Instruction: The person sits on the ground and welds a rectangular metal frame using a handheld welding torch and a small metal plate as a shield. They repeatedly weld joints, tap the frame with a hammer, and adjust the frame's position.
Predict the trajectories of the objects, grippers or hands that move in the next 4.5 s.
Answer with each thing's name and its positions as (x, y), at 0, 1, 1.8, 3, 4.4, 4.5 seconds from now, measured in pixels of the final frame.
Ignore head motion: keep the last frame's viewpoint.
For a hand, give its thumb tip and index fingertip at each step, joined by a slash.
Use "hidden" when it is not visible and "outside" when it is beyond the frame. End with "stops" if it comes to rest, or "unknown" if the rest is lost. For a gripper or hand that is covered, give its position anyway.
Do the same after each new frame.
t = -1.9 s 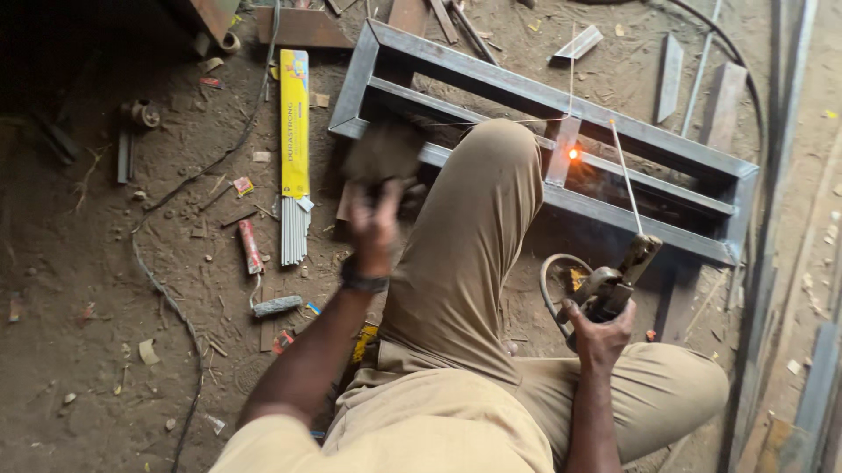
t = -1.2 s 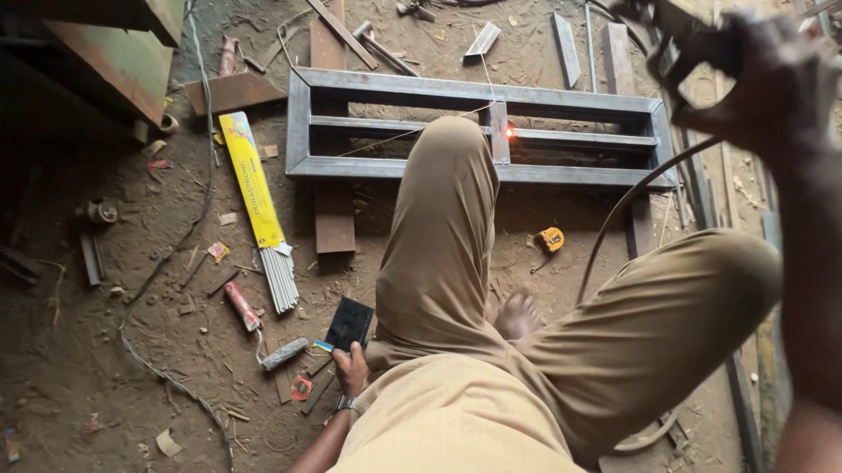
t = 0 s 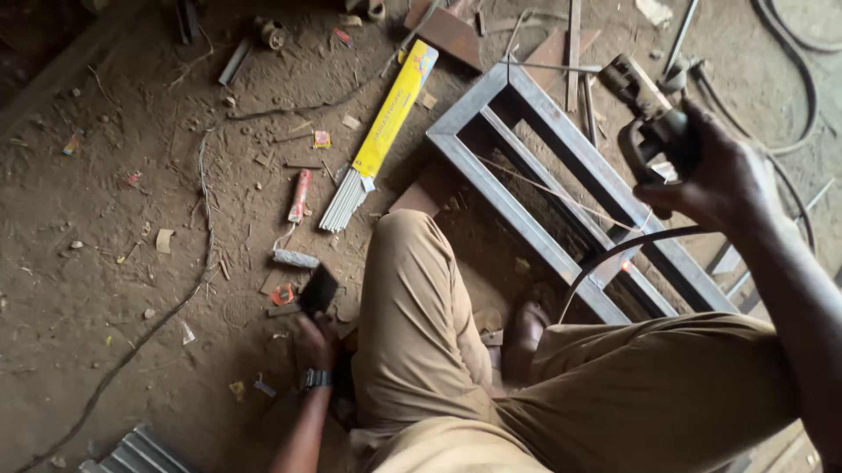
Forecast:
dark rectangular welding shield plate: (318, 292) (426, 89) (513, 105) (520, 111) stops
welding torch (electrode holder with rod): (654, 121) (604, 176) (603, 173) (598, 177) stops
left hand: (319, 309)/(313, 317) (418, 120)/(423, 121) (482, 126)/(490, 118) (486, 134)/(492, 123) stops
right hand: (639, 192)/(699, 96) (581, 234)/(643, 159) (582, 233)/(641, 157) (573, 229)/(637, 158) stops

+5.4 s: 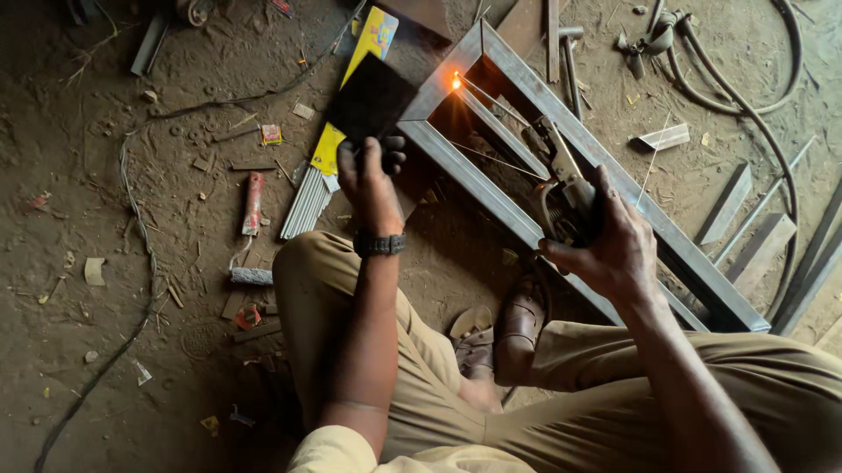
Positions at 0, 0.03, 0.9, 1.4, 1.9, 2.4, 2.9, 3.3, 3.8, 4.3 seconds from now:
dark rectangular welding shield plate: (371, 101) (365, 102) (473, 125) (437, 105) (380, 92) (460, 124) (462, 124) (390, 98) (437, 105) (469, 130)
left hand: (369, 137)/(371, 132) (367, 137)/(369, 134) (441, 157)/(446, 143) (410, 142)/(414, 137) (373, 134)/(379, 133) (431, 151)/(436, 139) (433, 152)/(438, 141) (381, 133)/(388, 130) (415, 141)/(421, 129) (438, 156)/(441, 144)

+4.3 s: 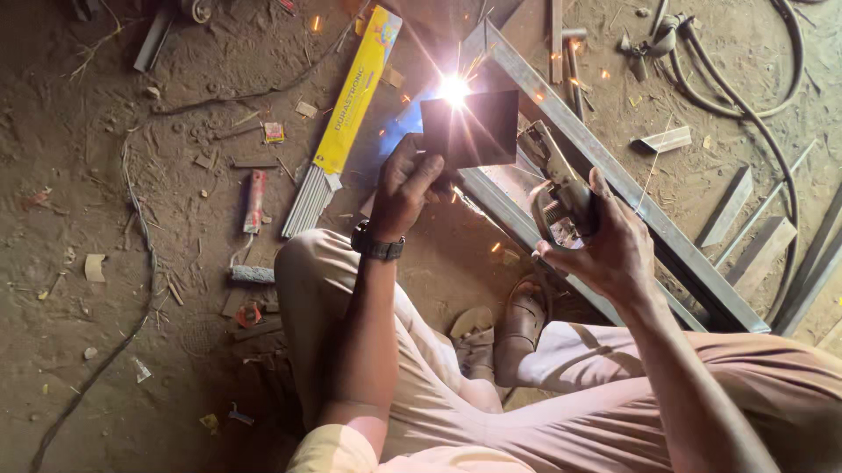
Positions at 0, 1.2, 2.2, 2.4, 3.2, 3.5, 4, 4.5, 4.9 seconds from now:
dark rectangular welding shield plate: (470, 130) (382, 91) (400, 97) (403, 99) (439, 106) (479, 131) (471, 130) (360, 102) (452, 125)
left hand: (438, 156)/(442, 144) (378, 130)/(383, 129) (432, 152)/(439, 141) (394, 136)/(396, 130) (419, 140)/(426, 130) (449, 161)/(456, 150) (442, 157)/(448, 145) (359, 136)/(363, 136) (419, 149)/(424, 133)

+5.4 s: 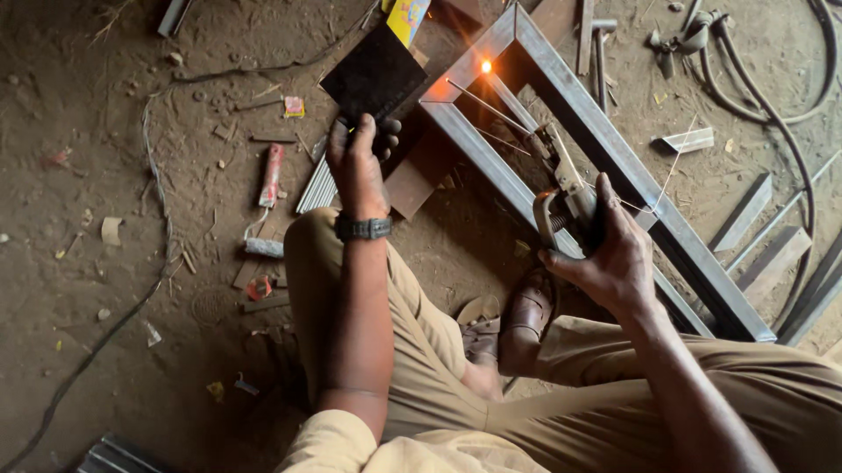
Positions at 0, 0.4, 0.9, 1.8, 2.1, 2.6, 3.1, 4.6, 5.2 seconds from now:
dark rectangular welding shield plate: (374, 75) (357, 113) (354, 114) (433, 139) (432, 140) (350, 115) (370, 116) (406, 123) (443, 142)
welding torch (electrode holder with rod): (567, 193) (560, 192) (542, 195) (543, 195) (540, 194) (550, 189) stops
left hand: (366, 117)/(374, 113) (353, 155)/(358, 155) (351, 150)/(357, 149) (406, 171)/(411, 172) (406, 170)/(411, 161) (348, 154)/(354, 152) (362, 154)/(371, 152) (388, 158)/(396, 157) (415, 174)/(415, 156)
right hand: (548, 261)/(610, 174) (543, 257)/(598, 174) (532, 260)/(576, 169) (530, 257)/(581, 173) (529, 258)/(580, 170) (535, 254)/(591, 166) stops

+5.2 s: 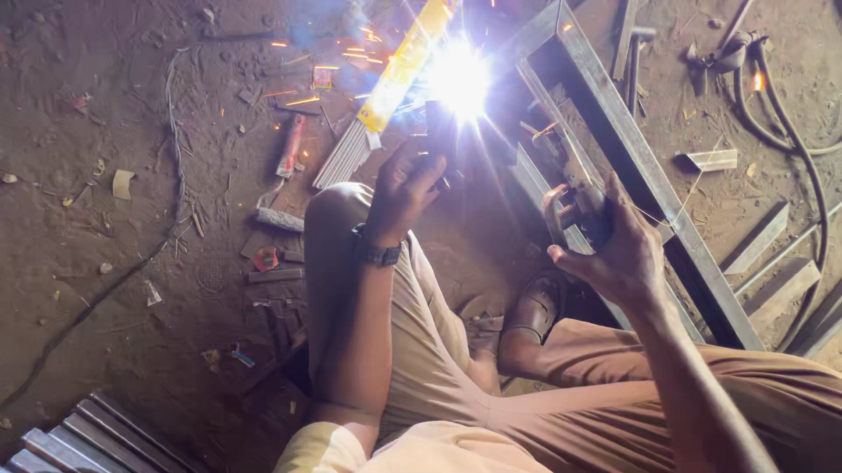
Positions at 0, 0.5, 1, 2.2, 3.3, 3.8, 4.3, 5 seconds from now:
dark rectangular welding shield plate: (471, 131) (383, 100) (470, 140) hidden hidden (403, 103) (435, 109) (441, 116)
left hand: (439, 162)/(441, 143) (377, 139)/(382, 134) (440, 165)/(445, 154) (443, 168)/(446, 149) (451, 171)/(457, 150) (392, 138)/(396, 140) (415, 147)/(423, 144) (416, 151)/(423, 144)

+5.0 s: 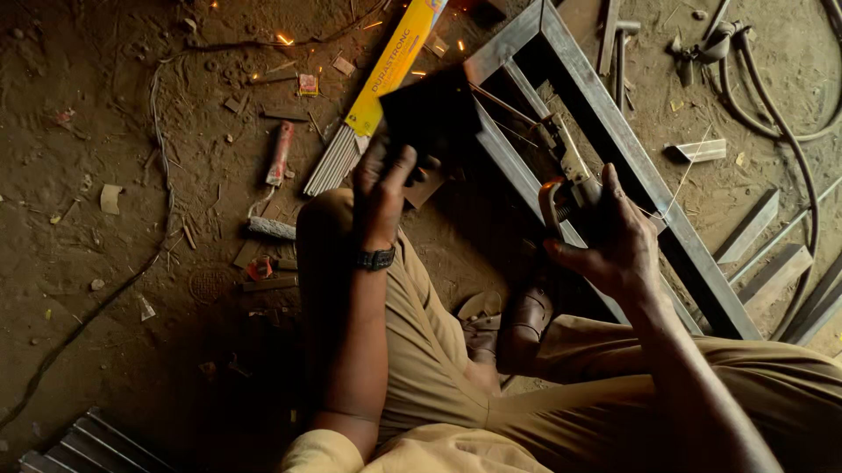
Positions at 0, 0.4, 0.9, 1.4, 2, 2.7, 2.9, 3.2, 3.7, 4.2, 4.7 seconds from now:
dark rectangular welding shield plate: (430, 112) (378, 102) (471, 143) (427, 115) (435, 114) (455, 128) (394, 103) (399, 103) (475, 140) (443, 118) (427, 105)
left hand: (406, 148)/(413, 141) (371, 141)/(377, 141) (438, 172)/(442, 151) (407, 150)/(413, 144) (415, 152)/(421, 141) (425, 158)/(429, 146) (384, 140)/(391, 143) (387, 142)/(395, 142) (445, 172)/(452, 153) (419, 153)/(425, 143) (408, 146)/(416, 142)

